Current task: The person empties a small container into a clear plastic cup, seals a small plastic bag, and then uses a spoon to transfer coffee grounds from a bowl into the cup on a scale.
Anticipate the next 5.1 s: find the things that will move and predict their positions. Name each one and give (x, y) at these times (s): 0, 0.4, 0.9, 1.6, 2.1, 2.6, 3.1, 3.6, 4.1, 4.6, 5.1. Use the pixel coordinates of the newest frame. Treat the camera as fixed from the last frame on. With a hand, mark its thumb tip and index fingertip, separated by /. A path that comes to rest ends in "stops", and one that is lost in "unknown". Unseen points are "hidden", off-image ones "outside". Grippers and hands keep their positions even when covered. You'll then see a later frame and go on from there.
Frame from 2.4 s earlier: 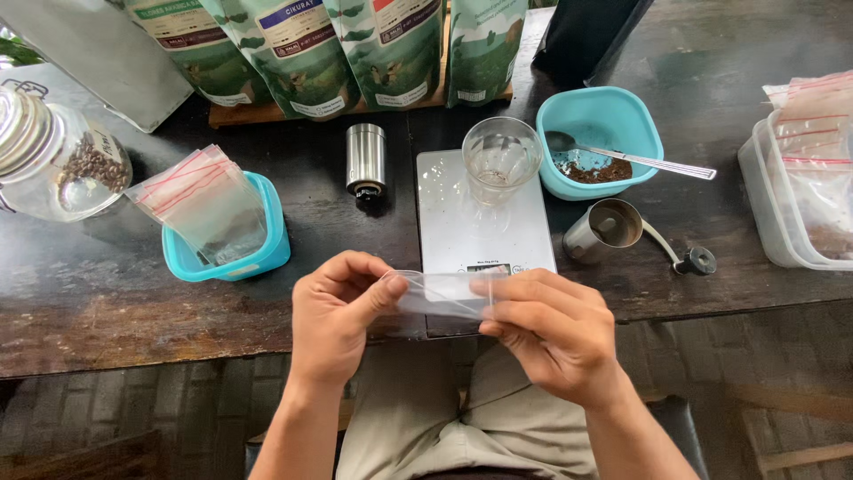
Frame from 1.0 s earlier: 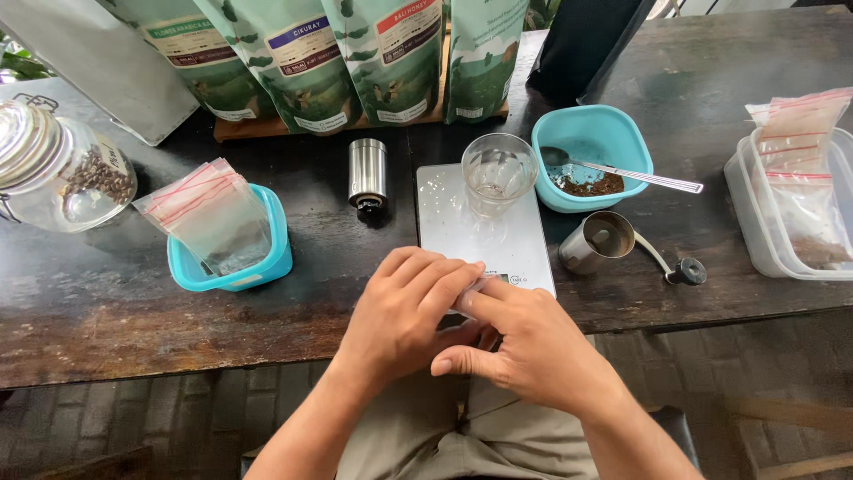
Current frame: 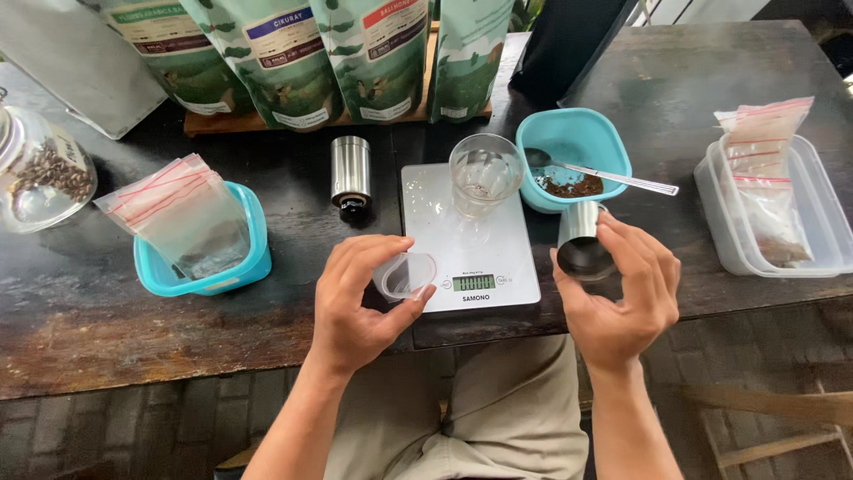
small clear zip bag: (404, 276) (406, 277) (400, 273) (381, 272) (370, 278) (370, 279) (371, 273) (374, 268) (373, 265) (376, 267) (367, 271)
steel grinder catch cup: (584, 241) (576, 242) (466, 241) (401, 213) (387, 220) (372, 223) (385, 238) (374, 220) (392, 226) (413, 220) (396, 239)
left hand: (430, 284)/(407, 246) (434, 289)/(406, 249) (432, 287)/(398, 242) (422, 279)/(384, 238) (418, 276)/(377, 239) (412, 275)/(375, 235) (421, 279)/(372, 236) (419, 276)/(375, 233) (415, 274)/(372, 231) stops
right hand: (564, 241)/(600, 234) (554, 236)/(592, 227) (450, 250)/(466, 220) (395, 265)/(367, 242) (377, 250)/(353, 249) (358, 262)/(334, 257) (374, 249)/(354, 228) (370, 242)/(353, 241) (391, 235)/(373, 212) (419, 249)/(400, 200) (410, 250)/(364, 230)

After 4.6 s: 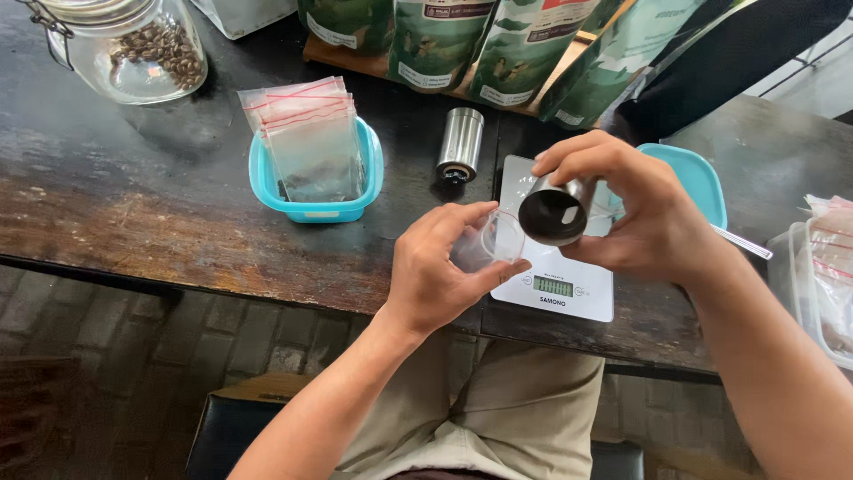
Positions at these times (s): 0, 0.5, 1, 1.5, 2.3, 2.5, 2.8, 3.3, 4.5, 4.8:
small clear zip bag: (486, 241) (475, 243) (469, 243) (465, 244) (463, 244) (463, 243) (465, 238) (462, 240) (479, 247) (482, 248)
steel grinder catch cup: (557, 207) (532, 221) (534, 209) (527, 213) (521, 206) (522, 205) (530, 198) (524, 212) (552, 226) (556, 224)
left hand: (526, 264)/(494, 207) (525, 259)/(490, 203) (518, 254)/(482, 213) (517, 254)/(485, 202) (512, 249)/(486, 201) (512, 248)/(486, 199) (508, 248)/(481, 202) (509, 249)/(480, 198) (525, 275)/(491, 212) (527, 271)/(493, 204)
right hand: (546, 237)/(558, 183) (533, 235)/(510, 203) (523, 253)/(529, 179) (524, 252)/(511, 178) (521, 239)/(506, 153) (522, 239)/(508, 152) (532, 231)/(526, 145) (524, 243)/(515, 184) (540, 245)/(573, 210) (537, 220)/(576, 207)

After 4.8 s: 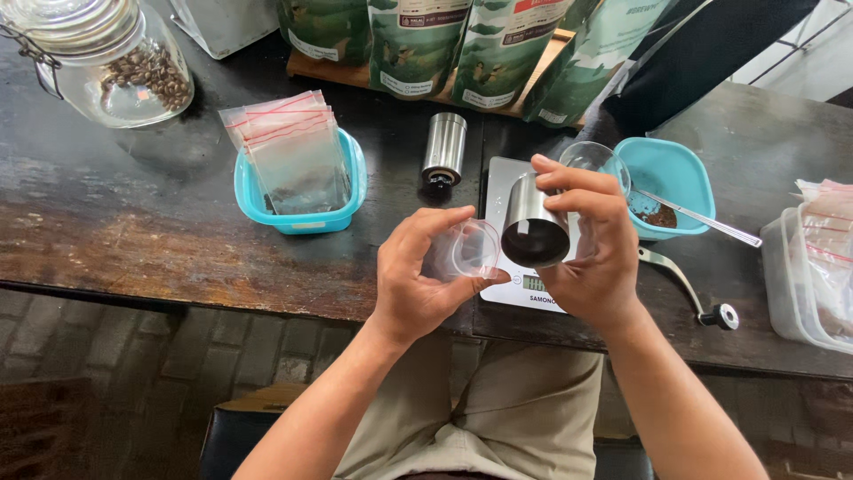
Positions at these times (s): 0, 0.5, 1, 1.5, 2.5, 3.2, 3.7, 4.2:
small clear zip bag: (462, 251) (445, 245) (453, 247) (480, 246) (507, 268) stops
steel grinder catch cup: (534, 223) (640, 247) (651, 265) (641, 259) stops
left hand: (509, 270)/(471, 206) (452, 243)/(463, 195) (444, 226)/(467, 193) (487, 219)/(505, 197) (519, 252)/(517, 251) (518, 261)/(512, 259) (520, 254)/(514, 247) (507, 257)/(504, 239)
right hand: (514, 220)/(551, 206) (592, 267)/(688, 232) (627, 280)/(699, 248) (666, 283)/(727, 273) (526, 253)/(526, 251) (526, 257)/(526, 259) (533, 257)/(535, 261) (537, 255)/(540, 260)

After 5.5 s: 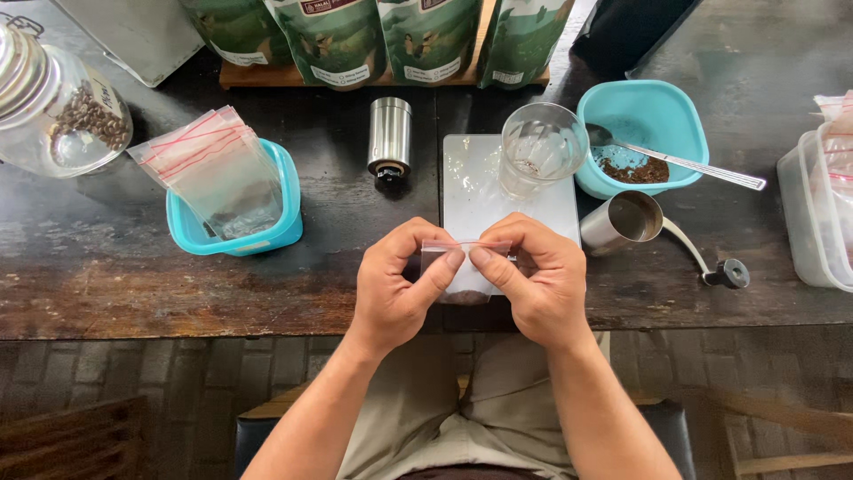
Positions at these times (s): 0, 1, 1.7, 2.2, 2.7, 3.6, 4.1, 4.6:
small clear zip bag: (465, 271) (479, 269) (494, 320) (678, 394) outside outside outside outside
left hand: (459, 250)/(456, 251) (458, 247)/(455, 251) (453, 306)/(445, 307) (643, 373)/(640, 371) outside outside outside/(743, 436) outside
right hand: (475, 248)/(475, 251) (472, 247)/(474, 254) (531, 308)/(534, 306) (695, 387)/(687, 380) outside outside outside (661, 349)/(627, 363)

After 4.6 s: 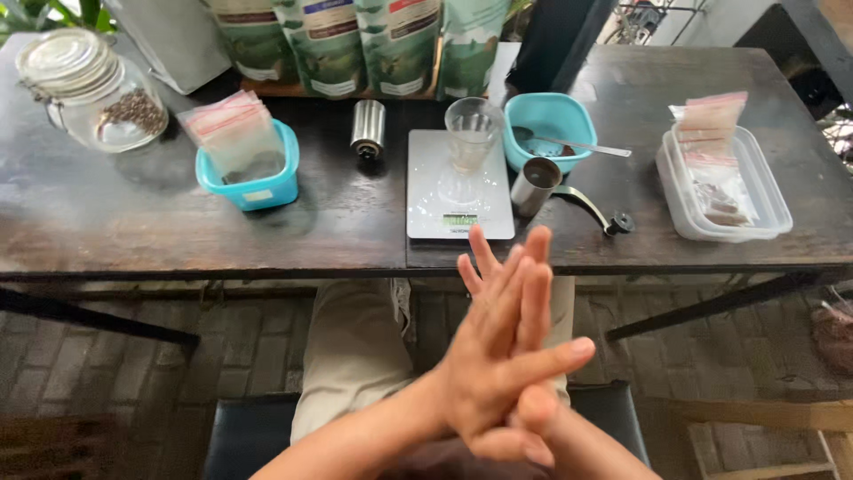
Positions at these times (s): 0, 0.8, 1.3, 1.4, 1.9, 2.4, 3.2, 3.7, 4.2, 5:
steel grinder catch cup: (534, 187) (534, 187) (534, 187) (534, 187) (532, 184) (463, 187) (422, 209) (415, 199) (408, 221) (387, 195)
steel grinder body: (368, 129) (368, 129) (368, 129) (368, 129) (367, 108) (398, 95) (401, 144) (390, 123) (406, 149) (385, 139)
left hand: (545, 464)/(586, 352) (411, 146)/(401, 74) (393, 122)/(353, 91) (395, 131)/(358, 98) (386, 117)/(359, 81) (406, 108)/(374, 53) (413, 179)/(382, 105) (382, 142)/(347, 70) (386, 172)/(374, 99) (379, 174)/(360, 95)
right hand: (555, 260)/(521, 249) (411, 229)/(380, 154) (497, 150)/(516, 118) (512, 160)/(538, 127) (510, 185)/(553, 155) (436, 198)/(474, 146) (388, 206)/(441, 153) (406, 221)/(444, 148) (398, 247)/(378, 183) (396, 203)/(365, 177)

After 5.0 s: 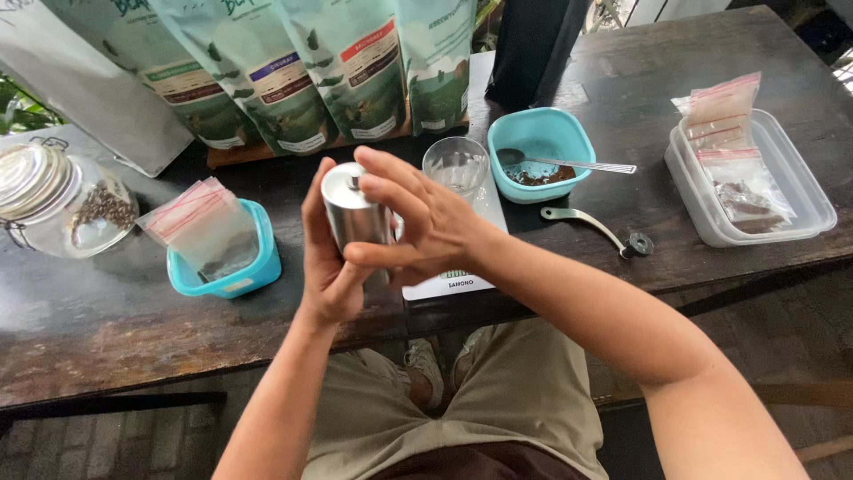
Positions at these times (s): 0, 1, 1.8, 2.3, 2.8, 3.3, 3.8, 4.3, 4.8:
steel grinder catch cup: (372, 267) (376, 250) (336, 236) (340, 230) (348, 236) (353, 240) (355, 244) (353, 244) (361, 239)
steel grinder body: (357, 211) (364, 207) (328, 205) (333, 203) (335, 204) (336, 209) (339, 213) stops
grinder crank handle with black knob: (600, 227) (600, 227) (600, 227) (568, 222) (567, 240) (479, 201) (326, 161) (333, 164) (324, 172)
left hand: (356, 252)/(322, 163) (343, 243)/(336, 171) (365, 212)/(311, 190) (369, 209)/(315, 172) (349, 204)/(331, 177) (346, 209)/(340, 178) (347, 213)/(351, 186) (337, 207)/(347, 184) (338, 203)/(352, 185)
right hand: (382, 278)/(339, 267) (388, 238)/(334, 263) (512, 210)/(518, 201) (583, 226)/(590, 229) (582, 259)/(589, 248) (493, 216)/(481, 191) (329, 166)/(357, 156) (329, 184)/(356, 161) (328, 188)/(351, 177)

